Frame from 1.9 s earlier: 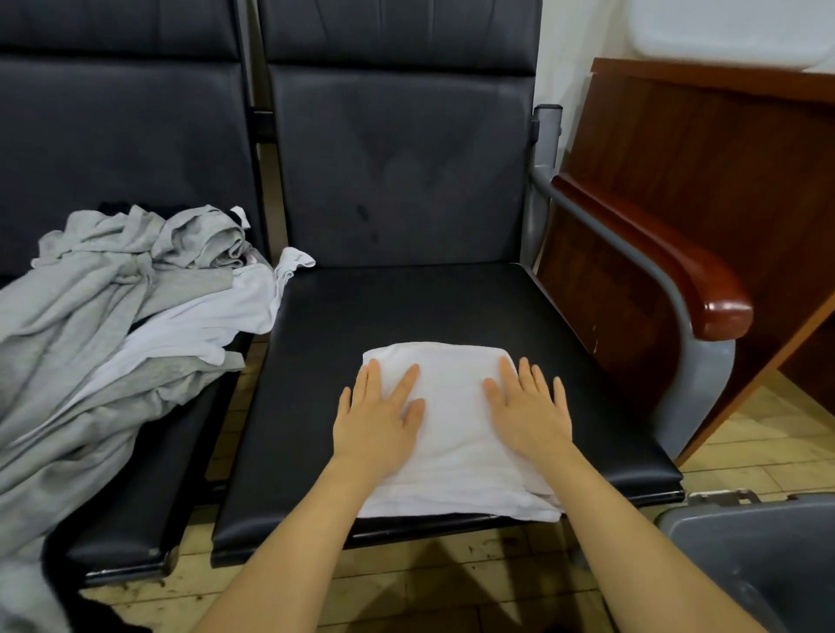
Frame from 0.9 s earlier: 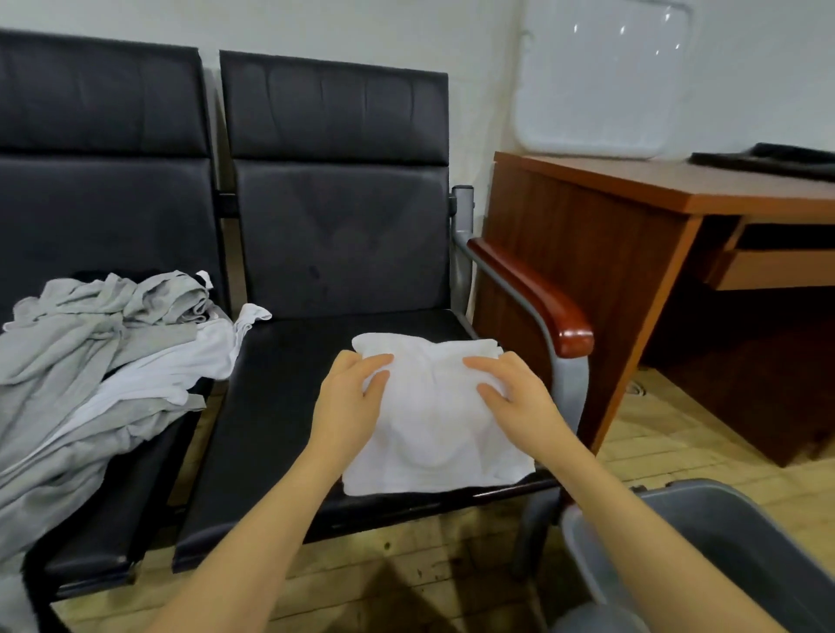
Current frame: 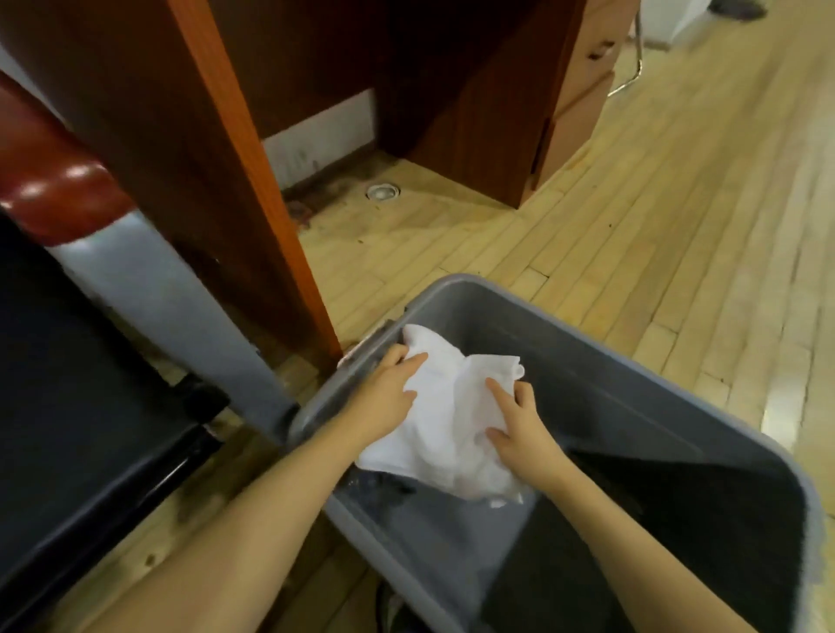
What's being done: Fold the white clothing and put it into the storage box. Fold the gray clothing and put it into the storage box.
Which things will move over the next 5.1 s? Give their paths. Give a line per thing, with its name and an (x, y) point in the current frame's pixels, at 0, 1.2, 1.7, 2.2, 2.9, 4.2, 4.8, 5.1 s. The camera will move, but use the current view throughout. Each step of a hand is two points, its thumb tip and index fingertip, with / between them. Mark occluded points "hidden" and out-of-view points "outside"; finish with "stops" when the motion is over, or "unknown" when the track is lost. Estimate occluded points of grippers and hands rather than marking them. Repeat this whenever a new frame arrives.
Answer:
white garment: (446, 418) (436, 443) stops
left hand: (414, 384)/(423, 344) (357, 354)/(362, 305) unknown
right hand: (483, 422)/(490, 367) (432, 352)/(436, 313) outside unknown

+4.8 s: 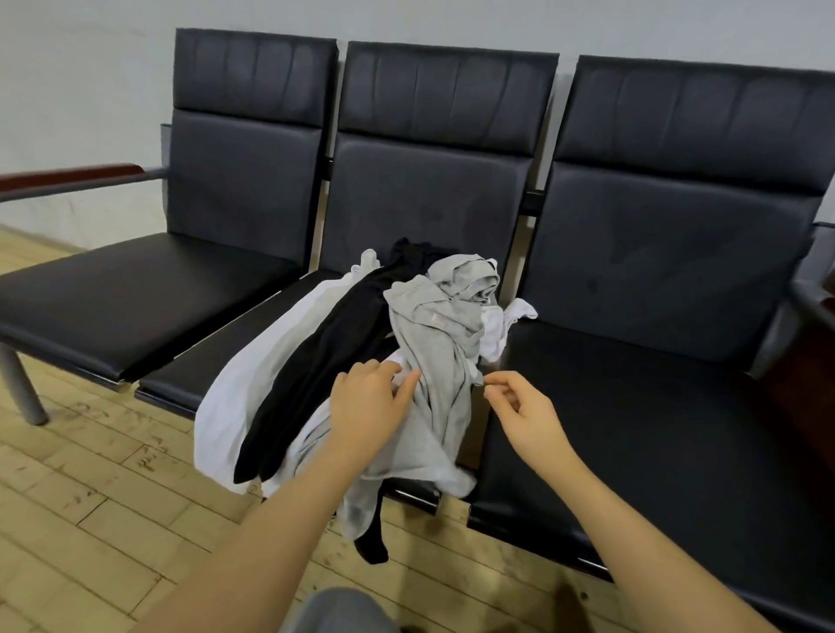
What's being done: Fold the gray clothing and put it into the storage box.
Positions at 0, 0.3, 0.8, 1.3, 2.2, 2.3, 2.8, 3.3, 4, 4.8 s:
gray garment: (437, 372) (430, 396) (449, 405) (595, 351) (668, 420) (660, 408) (592, 508) (580, 504) (612, 514) (614, 513)
left hand: (417, 370)/(396, 385) (425, 339)/(400, 317) (446, 313)/(443, 288) (630, 185)/(637, 154) (774, 226)/(760, 224) (766, 220)/(751, 210) (624, 436)/(598, 465) (584, 443)/(569, 416) (583, 434)/(577, 442) (615, 435)/(617, 423)
right hand: (487, 390)/(479, 380) (463, 352)/(473, 345) (528, 328)/(524, 312) (830, 215)/(822, 179) outside outside (720, 458)/(704, 449) (632, 470)/(630, 438) (598, 463)/(600, 447) (651, 448)/(657, 446)

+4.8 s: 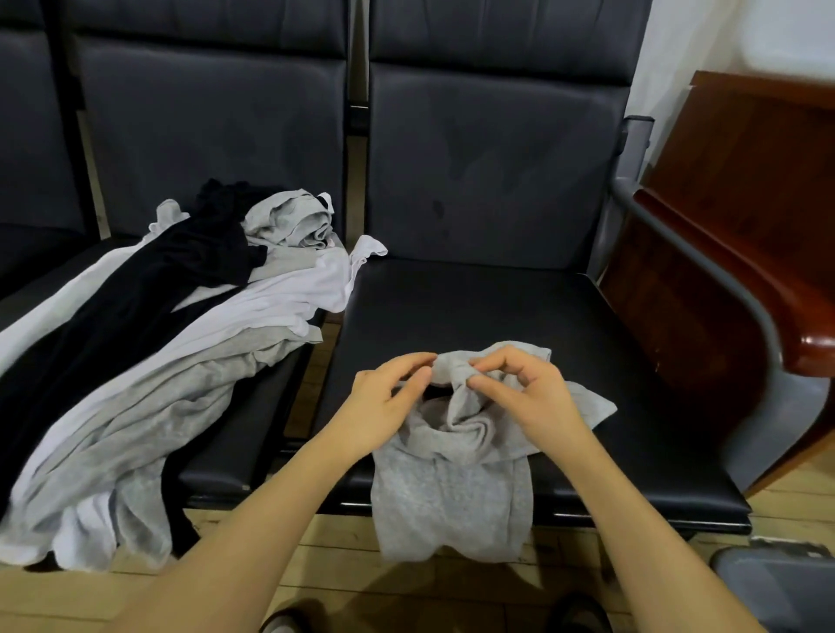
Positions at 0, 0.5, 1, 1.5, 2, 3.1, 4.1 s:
gray garment: (459, 444) (479, 450) (467, 441) (459, 436) (437, 441) (459, 443) (465, 462)
left hand: (432, 372)/(440, 357) (506, 352)/(503, 354) (472, 350)/(466, 345) (421, 322)/(427, 330) (363, 324)/(369, 330) (543, 372)/(545, 348) (489, 379)/(503, 354)
right hand: (466, 377)/(468, 375) (521, 366)/(525, 367) (517, 360)/(525, 364) (511, 353)/(514, 353) (438, 403)/(440, 367) (575, 393)/(565, 364) (560, 395)/(545, 378)

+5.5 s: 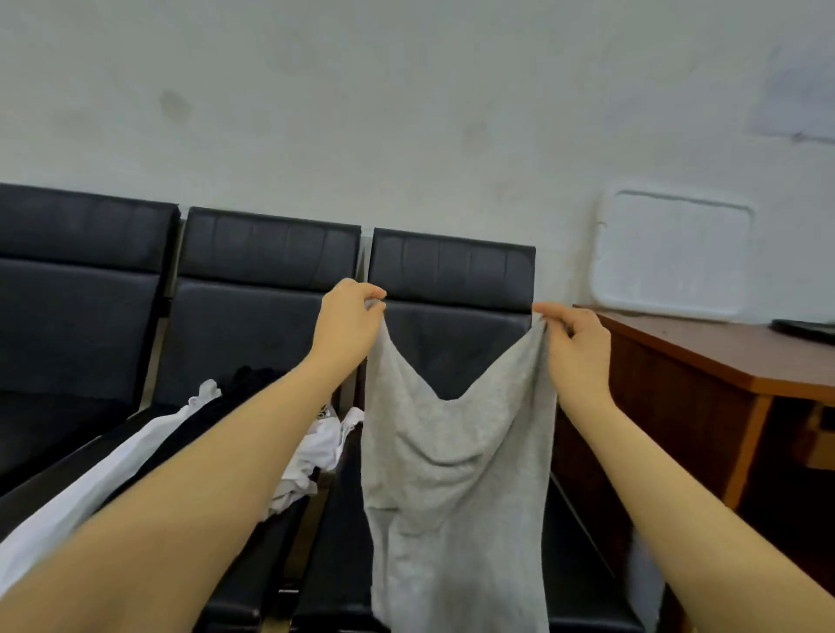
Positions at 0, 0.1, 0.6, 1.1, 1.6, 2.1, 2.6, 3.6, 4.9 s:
gray garment: (457, 489) (471, 482) (461, 493) (452, 517) (454, 535) (447, 537) (456, 440) (460, 507) (450, 513)
left hand: (378, 296)/(381, 287) (366, 282)/(373, 274) (351, 331)/(350, 319) (346, 365)/(348, 372) (361, 399)/(365, 397) (365, 405)/(367, 406) (389, 317)/(393, 321) (368, 444)/(367, 451) (436, 479)/(430, 464)
right hand: (558, 316)/(534, 301) (571, 306)/(557, 290) (592, 355)/(588, 349) (597, 397)/(578, 385) (565, 419)/(567, 422) (550, 430)/(549, 435) (531, 329)/(529, 333) (539, 450)/(539, 453) (480, 488)/(484, 477)

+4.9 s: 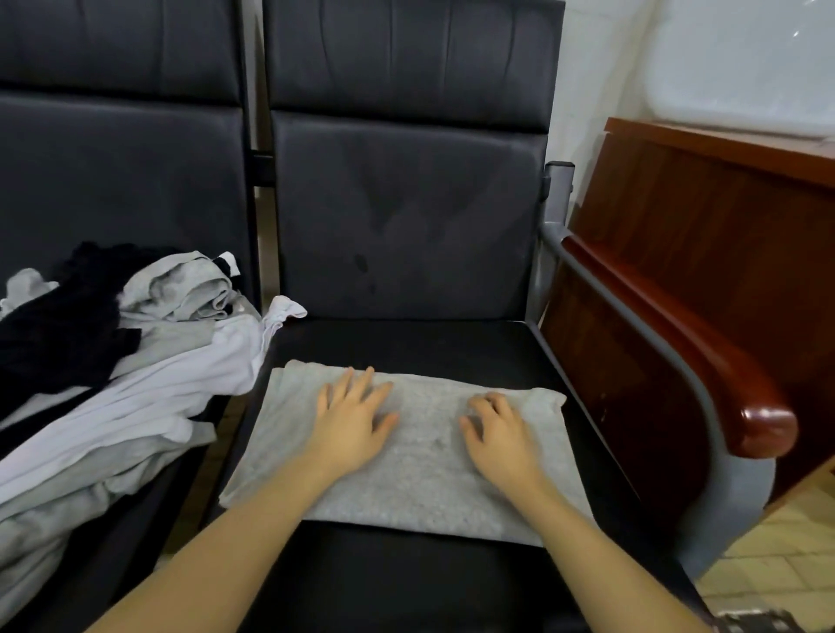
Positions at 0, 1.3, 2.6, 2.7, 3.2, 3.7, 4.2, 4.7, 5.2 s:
gray garment: (420, 450) (415, 536) (450, 569) (448, 564) (436, 545) (439, 550) (433, 532) (425, 554) (423, 575)
left hand: (398, 408)/(390, 379) (257, 482)/(251, 446) (500, 445)/(496, 417) (473, 450)/(469, 426) (423, 479)/(423, 445) (432, 489)/(429, 450) (406, 477)/(409, 443) (393, 617)/(389, 532) (439, 627)/(433, 538)
right hand: (465, 413)/(471, 393) (411, 496)/(413, 454) (531, 484)/(511, 476) (526, 479)/(514, 473) (480, 455)/(510, 423) (476, 452)/(485, 410) (461, 463)/(465, 433) (403, 567)/(427, 502) (503, 577)/(522, 518)

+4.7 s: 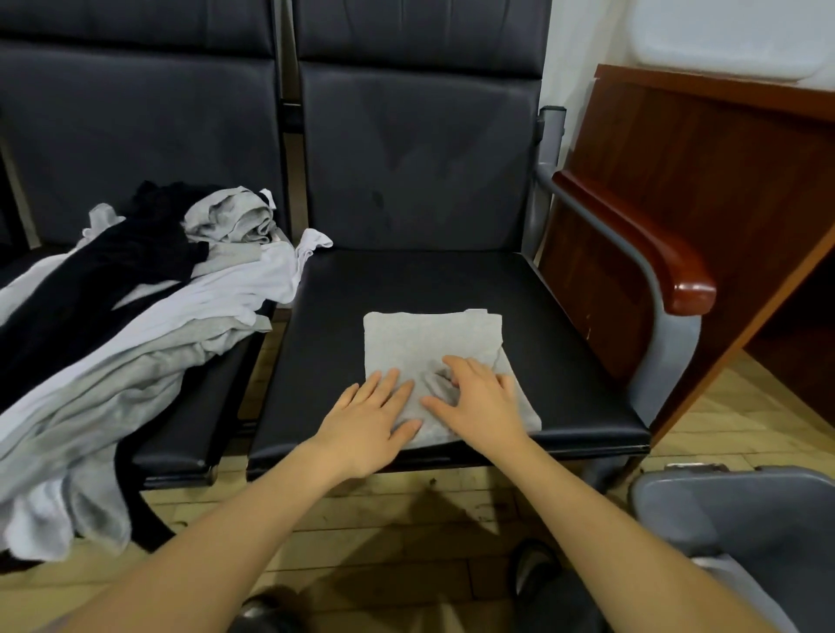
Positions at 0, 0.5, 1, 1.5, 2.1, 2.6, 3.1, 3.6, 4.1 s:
gray garment: (440, 376) (439, 376) (443, 382) (435, 404) (447, 386) (662, 378) outside outside outside
left hand: (417, 417)/(412, 373) (450, 411)/(445, 376) (440, 406)/(438, 368) (387, 374)/(382, 341) (413, 344)/(422, 311) (614, 311)/(628, 274) (807, 500)/(822, 481) outside outside
right hand: (424, 387)/(439, 352) (494, 385)/(508, 346) (486, 395)/(486, 382) (490, 375)/(488, 343) (511, 357)/(493, 338) (730, 358)/(707, 332) outside outside outside

